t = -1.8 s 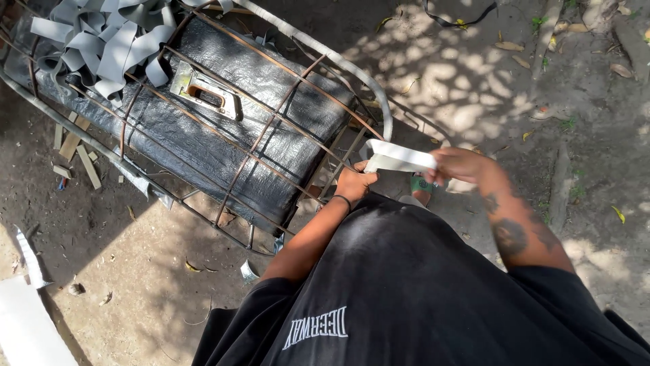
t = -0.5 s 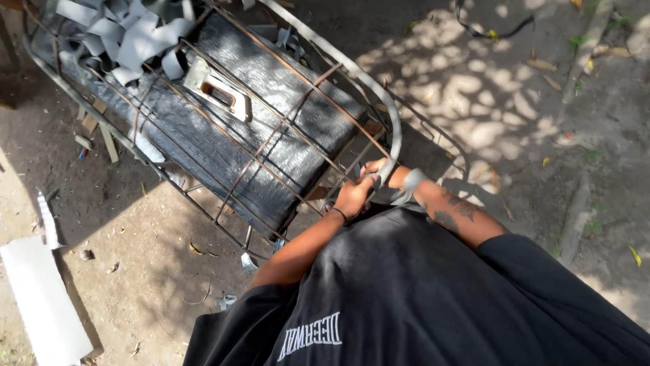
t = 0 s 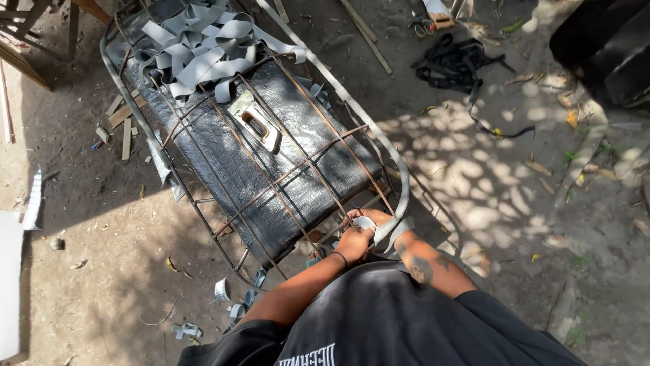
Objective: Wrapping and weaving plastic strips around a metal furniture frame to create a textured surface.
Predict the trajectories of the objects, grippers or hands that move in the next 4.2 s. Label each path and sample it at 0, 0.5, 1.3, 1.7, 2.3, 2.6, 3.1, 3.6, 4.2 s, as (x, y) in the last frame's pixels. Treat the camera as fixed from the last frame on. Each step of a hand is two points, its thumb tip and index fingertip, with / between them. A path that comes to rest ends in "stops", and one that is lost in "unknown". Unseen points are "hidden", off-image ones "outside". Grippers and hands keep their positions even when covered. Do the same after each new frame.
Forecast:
light grey plastic strip: (391, 230) (371, 224) (406, 253) (407, 233) (386, 248) (391, 246) (369, 220) (366, 219) (372, 224)
left hand: (375, 228)/(372, 247) (372, 231)/(367, 250) (381, 246)/(381, 236) (379, 245)/(381, 232) (380, 245)/(382, 234) (377, 227)/(378, 240) (369, 223)/(368, 232) (368, 225)/(367, 245) (367, 231)/(366, 247)
right hand: (361, 233)/(344, 221) (434, 277)/(432, 281) (438, 272)/(425, 290) (380, 238)/(394, 222) (378, 240)/(382, 258) (388, 258)/(394, 258) (369, 237)/(369, 233) (383, 215)/(384, 215) (382, 224)/(378, 223)

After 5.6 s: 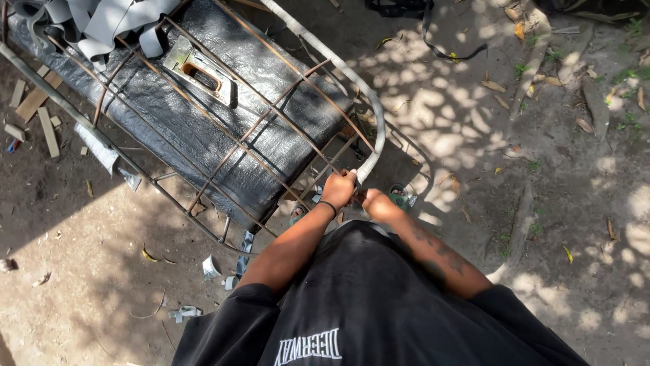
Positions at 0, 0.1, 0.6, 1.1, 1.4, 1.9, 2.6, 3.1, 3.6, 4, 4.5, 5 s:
light grey plastic strip: (359, 188) (360, 183) (343, 168) (354, 172) (359, 175) (380, 200) (371, 204) (342, 166) (353, 171) (368, 191) (370, 168) (366, 185)
long thin pale rod: hidden hidden (250, 323) hidden hidden hidden hidden hidden hidden hidden (345, 205) (245, 347)
left hand: (352, 173)/(355, 183) (350, 172)/(354, 178) (350, 168)/(347, 183) (360, 191)/(355, 187) (364, 192)/(355, 181) (361, 194)/(354, 178) (362, 186)/(356, 186) (347, 170)/(351, 186) (359, 196)/(349, 178) (355, 190)/(349, 172) (362, 189)/(359, 188) (339, 181)/(339, 181)
right hand: (361, 199)/(364, 208) (349, 189)/(355, 191) (335, 168)/(330, 169) (356, 168)/(357, 163) (365, 174)/(361, 173) (398, 188)/(397, 180) (365, 199)/(368, 200) (339, 172)/(339, 171) (352, 165)/(352, 168) (379, 196)/(376, 210) (350, 191)/(348, 196) (385, 190)/(380, 187)

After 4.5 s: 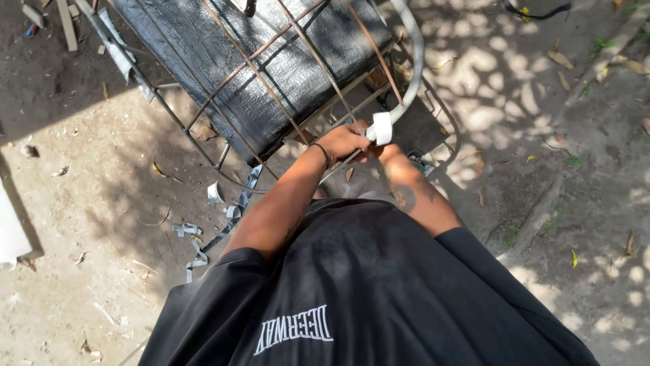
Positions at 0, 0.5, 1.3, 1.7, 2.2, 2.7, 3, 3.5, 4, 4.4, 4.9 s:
light grey plastic strip: (381, 128) (373, 147) (365, 164) (352, 151) (352, 154) (355, 163) (355, 166) (372, 213) (357, 169) (356, 153) (359, 154)
long thin pale rod: (343, 164) (216, 281) (201, 285) (306, 194) (320, 171) (329, 176) (312, 181) stops
left hand: (365, 150)/(362, 148) (342, 137)/(344, 136) (319, 190)/(313, 179) (331, 156)/(317, 182) (318, 162)/(313, 179) (329, 179)/(319, 184) (344, 170)/(350, 150) (369, 312)/(386, 297) (240, 364)/(263, 364) (187, 225)/(200, 234) (168, 190)/(173, 199)
right hand: (354, 149)/(352, 155) (393, 156)/(389, 152) (359, 176)/(354, 171) (357, 152)/(357, 162) (357, 152)/(353, 155) (356, 158)/(350, 160) (357, 160)/(351, 161) (359, 154)/(354, 158) (356, 156)/(353, 159) stops

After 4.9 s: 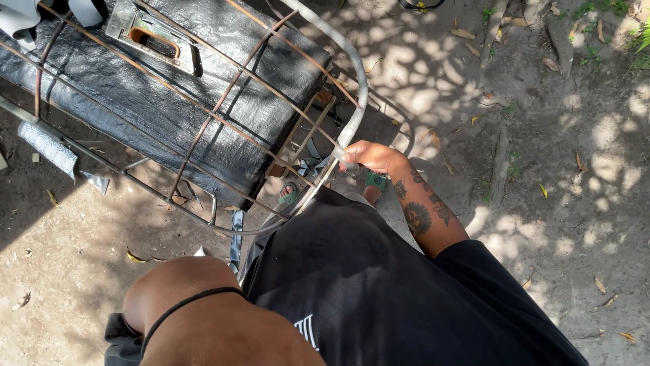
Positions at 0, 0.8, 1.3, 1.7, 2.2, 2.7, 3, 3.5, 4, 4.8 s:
light grey plastic strip: (343, 159) (341, 156) (351, 169) (357, 167) (332, 157) (320, 143) (335, 153) (341, 165) (348, 165) (334, 161)
left hand: (198, 242)/(203, 249) (175, 258)/(176, 262) (195, 342)/(196, 329) (259, 240)/(257, 234) (325, 148)/(321, 143) (327, 141)/(319, 135) (351, 157)/(348, 150) (312, 168)/(307, 182) (318, 168)/(317, 198) (327, 171)/(319, 199)
right hand: (339, 157)/(339, 164) (339, 157)/(339, 164) (347, 159)/(348, 167) (362, 174)/(375, 182) (330, 162)/(338, 160) (340, 164)/(341, 170) (335, 139)/(338, 161) (333, 159)/(338, 165) stops

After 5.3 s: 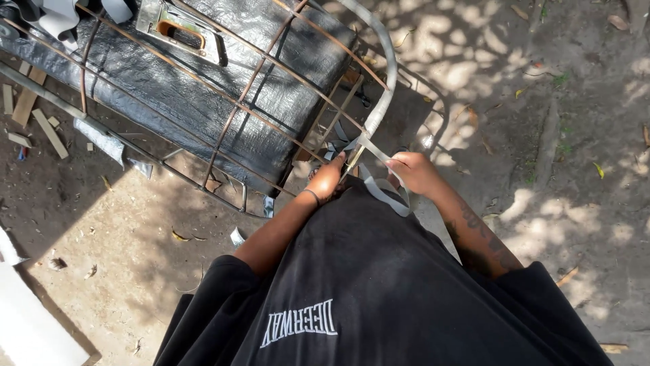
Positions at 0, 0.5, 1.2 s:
light grey plastic strip: (384, 173) (342, 134) (349, 152)
long thin pale rod: (348, 168) (334, 178) (335, 188)
left hand: (355, 145)/(339, 167) (351, 161)/(345, 142) (357, 161)/(354, 145)
right hand: (384, 161)/(388, 170) (342, 140)/(323, 133) (348, 135)/(354, 134)

